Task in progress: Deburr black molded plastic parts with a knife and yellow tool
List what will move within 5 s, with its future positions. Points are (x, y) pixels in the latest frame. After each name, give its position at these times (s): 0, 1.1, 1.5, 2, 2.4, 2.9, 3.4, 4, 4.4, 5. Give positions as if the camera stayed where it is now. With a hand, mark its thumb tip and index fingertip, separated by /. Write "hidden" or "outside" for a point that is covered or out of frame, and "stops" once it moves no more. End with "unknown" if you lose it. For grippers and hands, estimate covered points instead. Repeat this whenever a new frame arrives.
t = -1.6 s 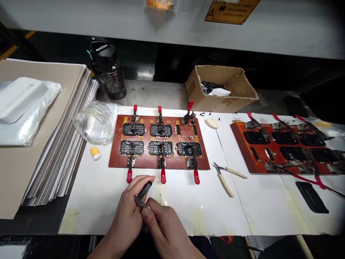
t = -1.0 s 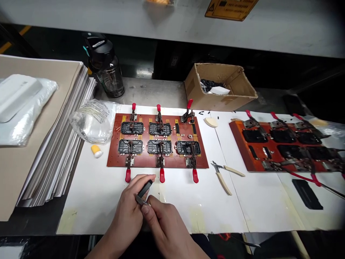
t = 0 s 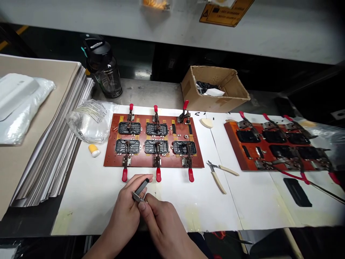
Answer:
black molded plastic cover: (141, 188) (142, 190) (143, 192) (141, 192) (142, 185) (146, 193) (146, 188) (144, 187) (143, 191) (142, 210)
slim metal utility knife: (140, 201) (143, 198) (168, 176) (167, 179) (168, 192) (172, 175) (146, 200) (146, 198) (169, 175) (187, 187)
left hand: (145, 187)/(151, 174) (142, 193)/(153, 176) (149, 187)/(155, 179) (151, 186)/(155, 176) (145, 179)/(145, 171) (151, 189)/(159, 180) (150, 188)/(157, 174) (148, 186)/(155, 174) (149, 185)/(156, 176) (124, 217)/(152, 202)
right hand: (140, 201)/(142, 214) (143, 198)/(148, 213) (166, 179)/(168, 196) (159, 173)/(158, 183) (153, 188)/(157, 176) (168, 179)/(162, 188) (146, 202)/(149, 215) (145, 199)/(150, 214) (166, 178)/(167, 192) (180, 188)/(176, 187)

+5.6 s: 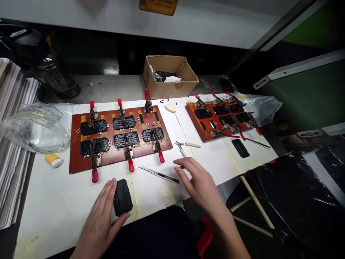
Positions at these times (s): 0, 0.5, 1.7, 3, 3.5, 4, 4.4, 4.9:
small yellow tool with white tip: (54, 160) (53, 159) (131, 199) (140, 188) (127, 207) (136, 210) (138, 210) (139, 208)
left hand: (125, 212)/(117, 187) (60, 157)/(46, 157) (124, 209)/(116, 183) (131, 213)/(117, 185) (127, 210)/(110, 184) (129, 211)/(114, 183) stops
right hand: (178, 170)/(174, 166) (153, 176)/(148, 173) (130, 203)/(127, 194) (137, 194)/(136, 186) (130, 207)/(123, 200) (135, 209)/(128, 203) (137, 209)/(129, 204) (139, 212)/(132, 204)

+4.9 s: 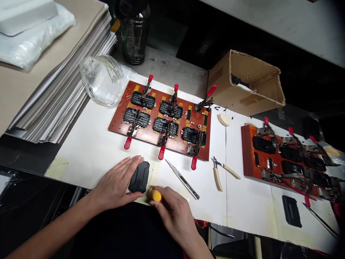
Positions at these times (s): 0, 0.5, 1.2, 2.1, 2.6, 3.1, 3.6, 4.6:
small yellow tool with white tip: (155, 195) (147, 176) (155, 171) (152, 175) (150, 181) (149, 190) (151, 194) (157, 216)
left hand: (141, 191)/(142, 159) (140, 194)/(145, 162) (141, 192)/(144, 161) (141, 191)/(144, 161) (140, 191)/(144, 161) (141, 191)/(145, 162) (140, 191)/(146, 163) (153, 229)/(165, 206)
right hand: (154, 198)/(150, 187) (148, 181)/(145, 172) (154, 175)/(153, 170) (151, 182)/(148, 175) (149, 185)/(146, 176) (150, 192)/(146, 181) (150, 196)/(148, 186) (158, 223)/(155, 221)

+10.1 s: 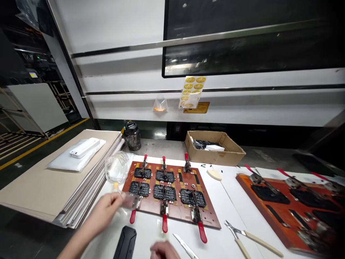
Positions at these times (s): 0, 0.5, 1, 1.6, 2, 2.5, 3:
black molded plastic cover: (126, 244) (126, 244) (126, 244) (119, 247) (122, 244) (128, 246) (128, 257)
small clear plastic bag: (128, 201) (124, 230) (134, 236) (96, 247) (100, 246) (107, 250) (106, 230)
left hand: (126, 191)/(117, 205) (126, 229)/(118, 248) (134, 239)/(132, 245) (92, 248)/(92, 250) (103, 235)/(100, 245) (109, 236)/(106, 243) (117, 247)/(117, 247)

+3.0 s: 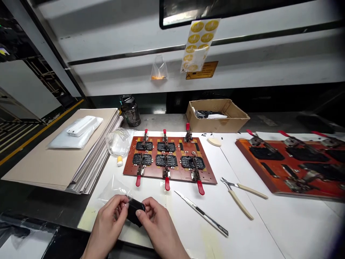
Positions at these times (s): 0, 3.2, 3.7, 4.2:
black molded plastic cover: (135, 212) hidden outside outside
small clear plastic bag: (116, 194) hidden outside outside

